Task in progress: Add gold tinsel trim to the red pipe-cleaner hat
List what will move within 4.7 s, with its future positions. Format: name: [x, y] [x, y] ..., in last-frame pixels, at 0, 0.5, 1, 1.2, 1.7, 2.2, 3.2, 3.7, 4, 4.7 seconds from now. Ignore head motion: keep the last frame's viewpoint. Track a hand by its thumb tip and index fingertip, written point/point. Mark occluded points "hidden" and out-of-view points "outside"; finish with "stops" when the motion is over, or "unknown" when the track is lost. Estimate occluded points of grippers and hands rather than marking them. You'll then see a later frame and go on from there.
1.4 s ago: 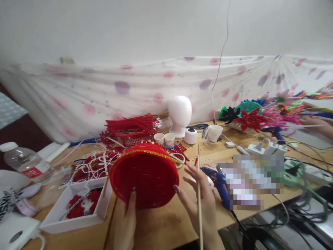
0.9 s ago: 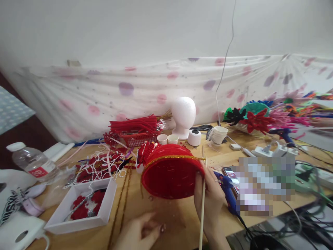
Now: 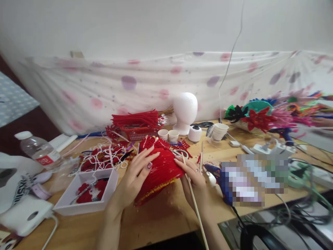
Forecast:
red pipe-cleaner hat with gold trim: [159, 171] [160, 177] [160, 177] [160, 178] [159, 178] [160, 178] [162, 171] [165, 166] stops
wooden stick: [195, 203] [207, 204] [189, 176] stops
blue hot glue gun: [221, 178] [221, 178] [221, 178] [221, 178] [221, 178] [221, 178] [224, 174] [228, 170] [210, 167] [203, 164]
left hand: [150, 164]/[158, 154] [150, 169]/[157, 158] [148, 169]/[157, 158] [149, 169]/[157, 157] [148, 169]/[156, 157] [147, 170]/[156, 158] [154, 156]/[160, 151] [167, 176]/[165, 146] stops
right hand: [181, 172]/[175, 161] [199, 176]/[196, 177] [306, 249]/[259, 224] [268, 175]/[287, 166] [252, 171]/[272, 164] [252, 173]/[268, 169] unknown

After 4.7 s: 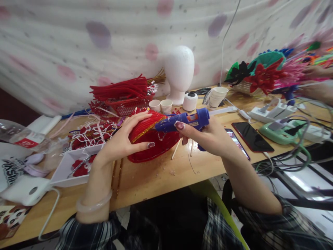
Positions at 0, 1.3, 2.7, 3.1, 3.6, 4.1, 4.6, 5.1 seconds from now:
red pipe-cleaner hat with gold trim: [152, 136] [154, 136] [155, 136] [156, 136] [156, 139] [151, 144] [148, 144] [146, 141]
wooden stick: [176, 148] [176, 148] [176, 148] [176, 148] [176, 148] [176, 148] [178, 148] [205, 164]
blue hot glue gun: [186, 122] [195, 121] [205, 119] [213, 118] [212, 131] [212, 136] stops
left hand: [153, 144]/[152, 115] [154, 144]/[153, 115] [140, 123]/[153, 116] [145, 132]/[154, 119] [148, 141]/[156, 124] [139, 149]/[146, 130] [135, 138]/[143, 132] [134, 136]/[143, 131]
right hand: [174, 124]/[179, 129] [184, 122]/[183, 127] [193, 122]/[196, 134] [201, 119]/[199, 121] [208, 133]/[209, 133] [187, 137]/[182, 140] [177, 137]/[181, 134] [204, 145]/[201, 142]

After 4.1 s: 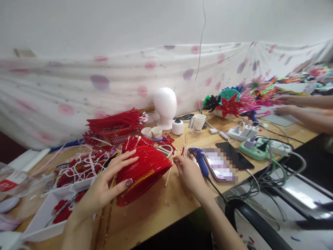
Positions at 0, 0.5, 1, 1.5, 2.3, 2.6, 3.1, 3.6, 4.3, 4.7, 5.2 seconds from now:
wooden stick: [171, 168] [169, 174] [185, 189] [141, 205] [150, 193] [153, 192] [147, 192] [141, 195] [161, 187] [172, 184] [174, 185]
left hand: [131, 179]/[138, 159] [127, 168]/[135, 162] [127, 166]/[135, 161] [127, 167]/[135, 161] [129, 167]/[136, 161] [128, 173]/[137, 160] [137, 187]/[139, 157] [139, 186]/[140, 156] [139, 186]/[141, 158] [141, 186]/[142, 157] [142, 188]/[144, 160]
right hand: [176, 161]/[173, 164] [169, 161]/[172, 158] [191, 168]/[188, 165] [179, 204]/[167, 193] [177, 197]/[167, 188] [177, 197]/[168, 190] [179, 200]/[166, 186] [172, 200]/[159, 190] [185, 193]/[172, 185] [190, 194]/[176, 184] [189, 193]/[176, 186]

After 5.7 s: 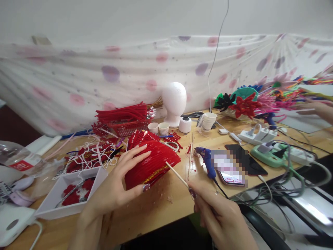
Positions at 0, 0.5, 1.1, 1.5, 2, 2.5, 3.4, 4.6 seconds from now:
wooden stick: [186, 185] [191, 180] [187, 177] [180, 186] [187, 179] [182, 179] [182, 178] [191, 173]
left hand: [145, 181]/[151, 154] [143, 178]/[147, 152] [142, 178]/[147, 153] [145, 177]/[149, 150] [145, 178]/[149, 151] [145, 177]/[148, 151] [144, 177]/[148, 152] [153, 149]/[155, 151]
right hand: [196, 195]/[183, 186] [200, 189]/[190, 185] [197, 184]/[191, 181] [193, 193]/[188, 194] [194, 183]/[191, 189] [189, 183]/[184, 190] [187, 181]/[183, 190] [196, 174]/[195, 178]

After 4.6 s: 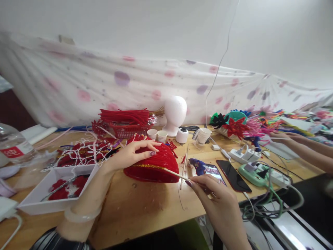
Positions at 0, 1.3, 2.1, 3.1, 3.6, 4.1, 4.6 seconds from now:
wooden stick: [186, 179] [188, 176] [186, 176] [196, 180] [187, 175] [191, 174] [189, 171]
right hand: [190, 181]/[189, 185] [194, 177]/[189, 181] [189, 177]/[188, 185] [202, 182]/[197, 185] [197, 177]/[186, 175] [202, 177]/[191, 176] [202, 173]/[190, 173]

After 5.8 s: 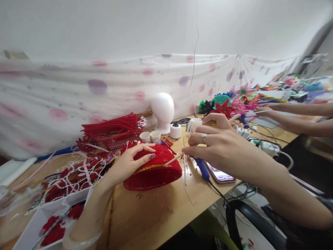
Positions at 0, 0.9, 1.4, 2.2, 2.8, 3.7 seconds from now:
red pipe-cleaner hat with gold trim: [153, 167] [153, 169] [153, 168] [155, 178] [150, 184] [146, 181]
wooden stick: [191, 149] [195, 147] [187, 163] [181, 150] [172, 171] [168, 189]
left hand: [154, 154]/[155, 153] [153, 153]/[154, 153] [152, 153]/[153, 154] [135, 143]/[146, 141] [141, 196]/[133, 144] [152, 162]/[141, 142]
right hand: [188, 149]/[185, 156] [191, 146]/[187, 153] [200, 161]/[193, 168] [176, 156]/[180, 164] [164, 173]/[170, 180] [152, 205]/[165, 213]

